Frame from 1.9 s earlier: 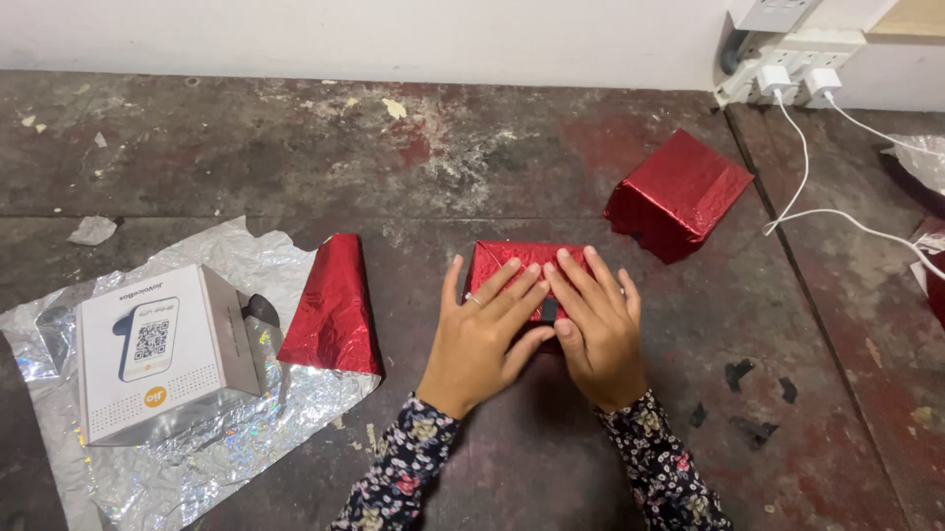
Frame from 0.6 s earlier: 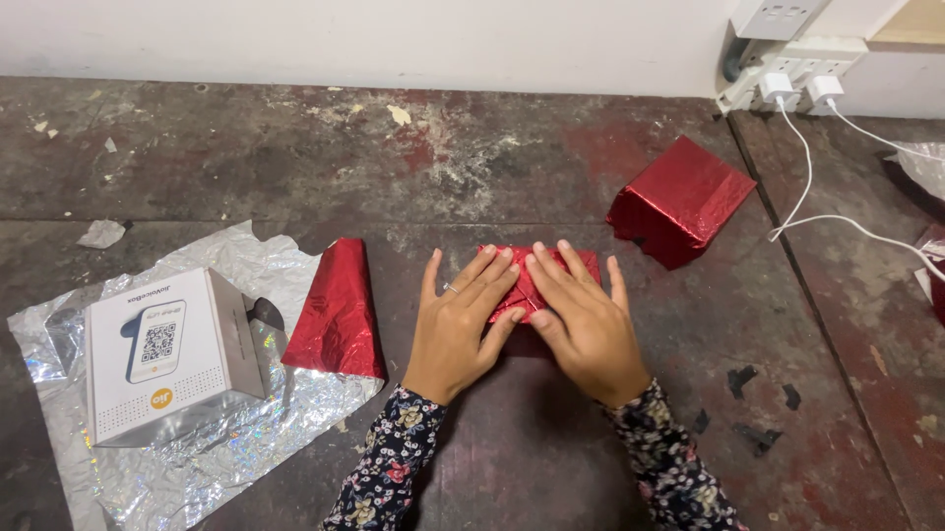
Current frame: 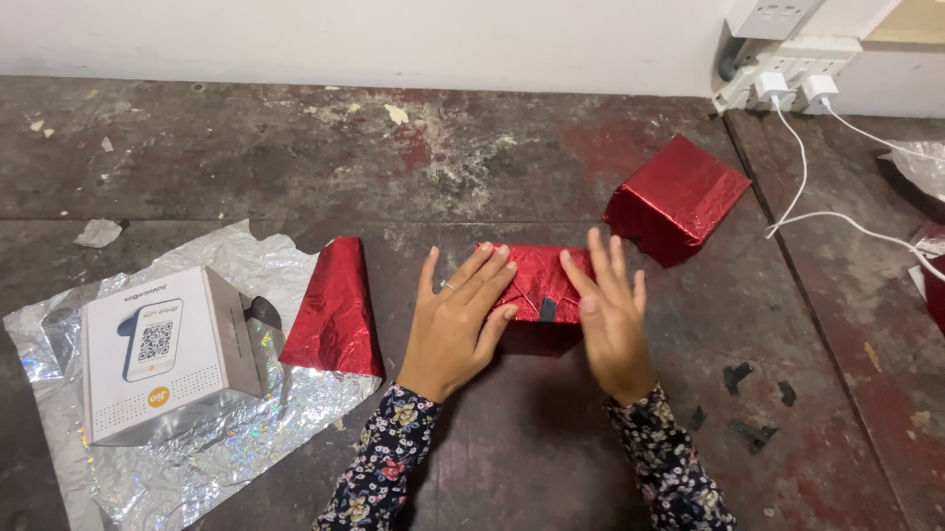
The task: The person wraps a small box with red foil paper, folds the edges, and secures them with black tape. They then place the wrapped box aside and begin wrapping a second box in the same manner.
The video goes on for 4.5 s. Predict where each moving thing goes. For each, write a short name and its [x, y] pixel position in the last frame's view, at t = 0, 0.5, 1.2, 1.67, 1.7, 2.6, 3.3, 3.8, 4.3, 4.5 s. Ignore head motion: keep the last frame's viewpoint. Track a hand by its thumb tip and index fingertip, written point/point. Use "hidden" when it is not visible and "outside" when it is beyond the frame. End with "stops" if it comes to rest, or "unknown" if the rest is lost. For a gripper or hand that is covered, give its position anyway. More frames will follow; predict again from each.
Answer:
red foil-wrapped box with black tape: [534, 292] [544, 289] [534, 261] [517, 283] [518, 283] [544, 290] stops
left hand: [514, 307]/[512, 266] [571, 357]/[572, 220] [501, 270]/[445, 175] [463, 300]/[438, 258] [463, 300]/[441, 260] [531, 318]/[526, 259] stops
right hand: [587, 294]/[567, 252] [647, 299]/[609, 262] [636, 330]/[638, 293] [568, 324]/[608, 260] [568, 321]/[607, 258] [561, 348]/[597, 253] [549, 317]/[541, 276] [569, 325]/[541, 280] [579, 323]/[557, 284] [593, 320]/[568, 274]

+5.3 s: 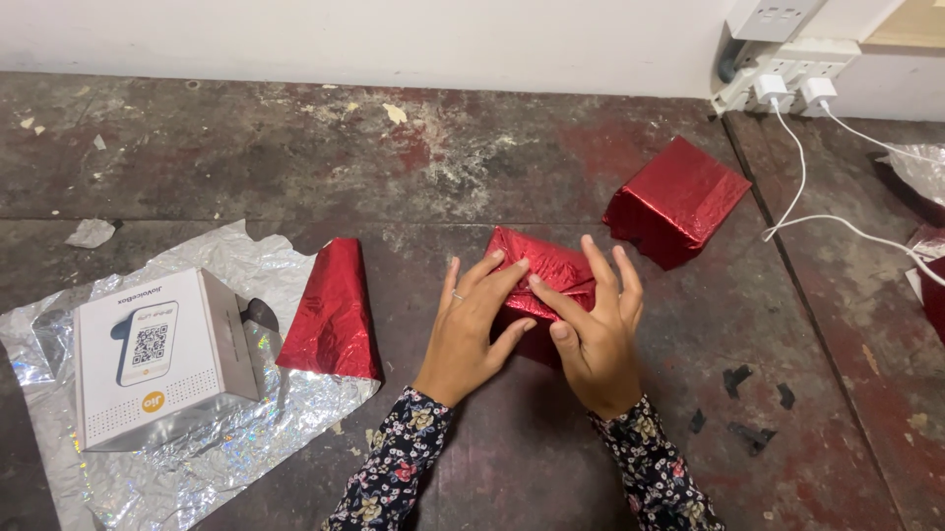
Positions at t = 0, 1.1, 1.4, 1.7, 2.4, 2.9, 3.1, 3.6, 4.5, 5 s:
red foil-wrapped box with black tape: [542, 292] [545, 293] [546, 292] [544, 291] [529, 287] [523, 296] [519, 298] [515, 299] stops
black tape strip: hidden hidden hidden hidden [488, 250] [523, 276] [519, 287] [513, 283] [512, 289] [541, 262]
left hand: [530, 324]/[524, 265] [531, 322]/[515, 260] [535, 327]/[517, 254] [517, 327]/[454, 227] [492, 339]/[441, 259] [492, 343]/[449, 254] [493, 347]/[449, 259] [503, 328]/[464, 258] [490, 321]/[493, 291] [491, 320]/[494, 291]
right hand: [549, 319]/[535, 280] [559, 335]/[552, 290] [560, 341]/[611, 263] [559, 334]/[624, 245] [592, 320]/[598, 258] [592, 326]/[635, 256] [570, 332]/[597, 257] [512, 340]/[516, 288] [528, 300]/[529, 291] [562, 261]/[565, 256]

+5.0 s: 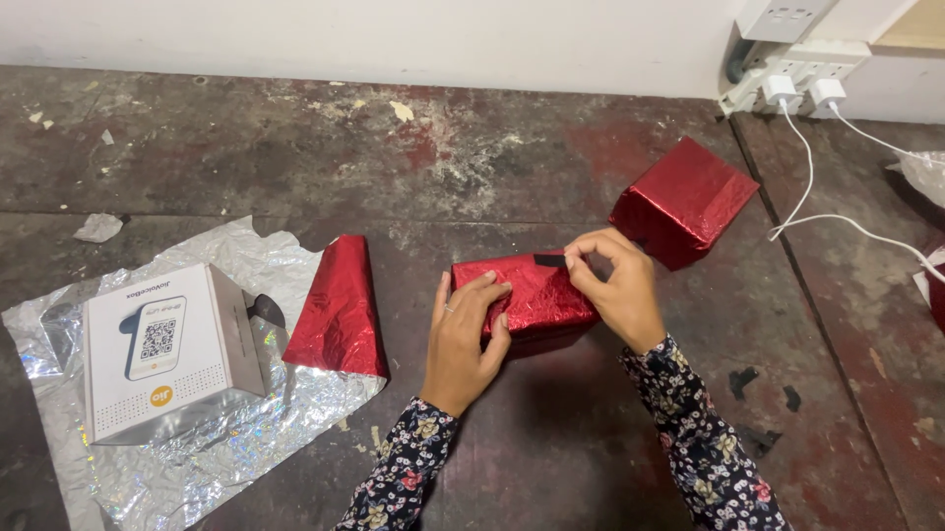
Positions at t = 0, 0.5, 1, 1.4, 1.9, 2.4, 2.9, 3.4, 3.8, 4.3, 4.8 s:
black tape strip: [551, 261] [579, 270] [608, 280] [595, 285] [578, 292] [559, 299] [558, 287] [557, 276] [556, 268] hidden hidden
left hand: [501, 317]/[504, 288] [519, 313]/[523, 276] [519, 312]/[516, 274] [520, 311]/[517, 275] [519, 313]/[517, 276] [469, 300]/[429, 239] [525, 336]/[471, 261] [525, 357]/[438, 268] [501, 323]/[440, 253] [475, 266]/[465, 268] [479, 256]/[467, 236]
right hand: [571, 260]/[574, 255] [565, 292]/[568, 284] [632, 286]/[637, 280] [593, 294]/[597, 288] [564, 322]/[551, 291] [600, 305]/[574, 262] [569, 321]/[552, 288] [583, 315]/[555, 284] [619, 296]/[591, 253] [601, 272]/[579, 254] [564, 276]/[563, 254]

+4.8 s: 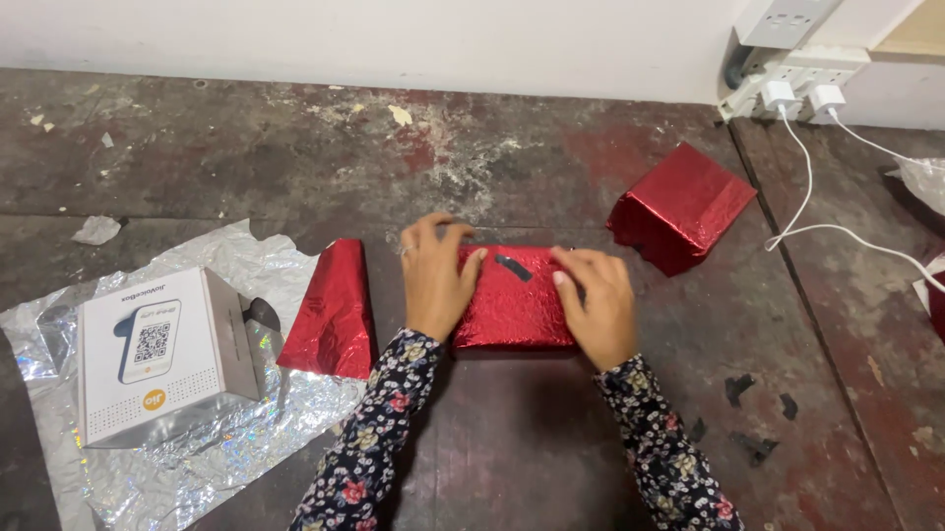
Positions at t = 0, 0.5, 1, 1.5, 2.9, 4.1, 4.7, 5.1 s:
left hand: [478, 259]/[466, 238] [497, 247]/[492, 238] [496, 254]/[491, 231] [497, 259]/[492, 229] [509, 254]/[497, 244] [494, 239]/[496, 226] [500, 249]/[487, 227] [504, 248]/[479, 210]
right hand: [562, 277]/[561, 256] [535, 285]/[526, 274] [534, 284]/[525, 274] [533, 284]/[524, 273] [532, 286]/[525, 275] [534, 295]/[513, 267] stops

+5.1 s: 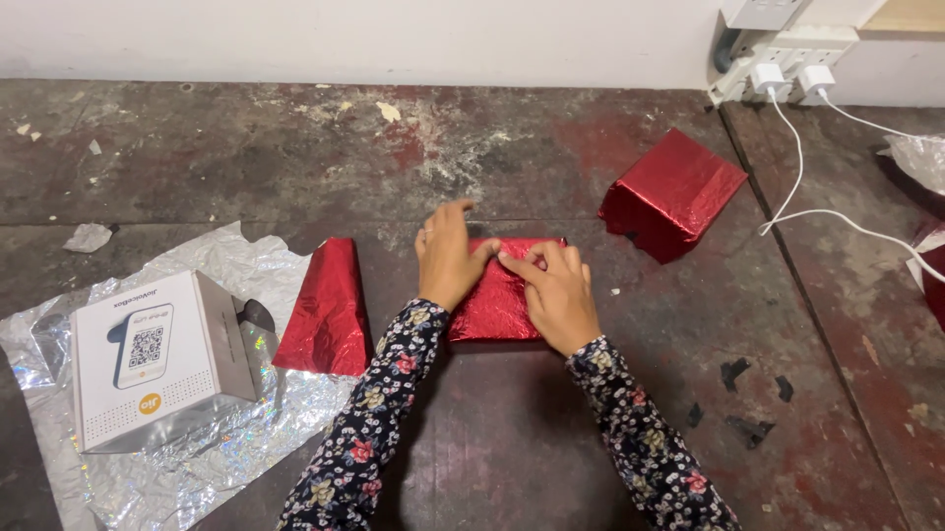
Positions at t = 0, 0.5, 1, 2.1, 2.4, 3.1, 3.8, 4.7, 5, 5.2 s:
red foil-wrapped box with black tape: [505, 292] [505, 292] [505, 292] [489, 283] [485, 275] [482, 272] [496, 271] [479, 224] [443, 215] [443, 215]
red foil-wrapped box with ragged end: [672, 193] [672, 193] [672, 193] [672, 193] [672, 193] [672, 193] [673, 188] [579, 240] [543, 226] [543, 226]
left hand: [495, 242]/[470, 204] [474, 278]/[459, 240] [474, 285]/[460, 246] [418, 271]/[411, 256] [411, 224]/[419, 211] [499, 338]/[425, 277] [497, 340]/[433, 279] [481, 277]/[403, 224] [366, 302]/[305, 267] [295, 319]/[221, 295]
right hand: [531, 285]/[506, 261] [524, 285]/[512, 258] [536, 277]/[510, 266] [617, 268]/[559, 276] [549, 321]/[556, 282] [500, 337]/[534, 275] [649, 232]/[709, 188] [593, 290]/[631, 227] [543, 304]/[557, 256] [512, 290]/[515, 244]

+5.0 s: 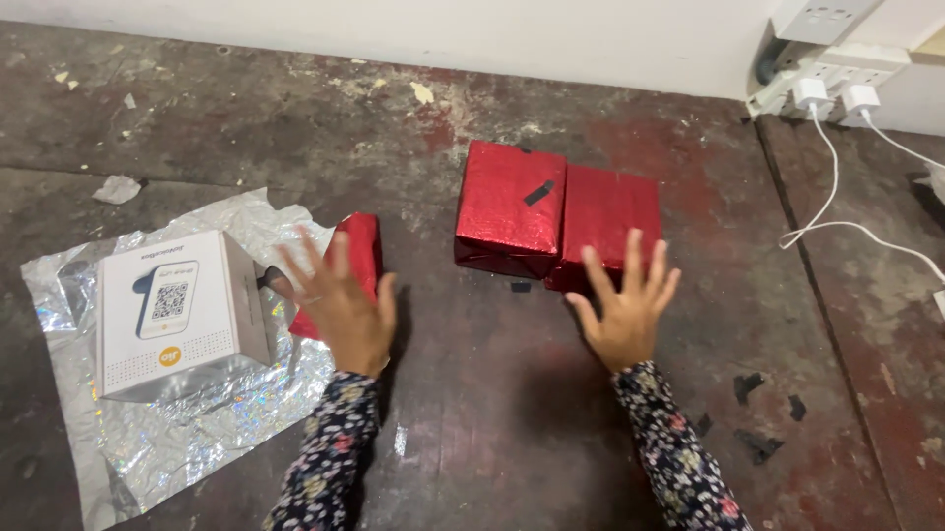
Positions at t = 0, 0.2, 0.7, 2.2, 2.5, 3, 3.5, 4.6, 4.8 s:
white Jio box with QR code: [179, 314] [179, 314] [179, 314] [322, 288] [402, 288] [506, 311] [525, 327] [542, 305] [516, 311]
silver and red foil sheet: [207, 351] [207, 351] [207, 351] [313, 354] [417, 364] [435, 358] [437, 358] [514, 365] [514, 365]
left hand: [393, 275]/[338, 234] [323, 285]/[255, 254] [206, 322]/[150, 319] [269, 327]/[249, 320] [336, 313]/[322, 296] [450, 290]/[443, 266] [466, 262]/[478, 251] [446, 282]/[461, 269] [442, 285]/[451, 272]
right hand: [567, 294]/[588, 248] [537, 277]/[545, 231] [427, 332]/[422, 280] [476, 325]/[480, 312] [597, 338]/[601, 312] [655, 360]/[717, 325] [560, 396]/[579, 330] [537, 373]/[587, 320] [506, 409]/[549, 345]

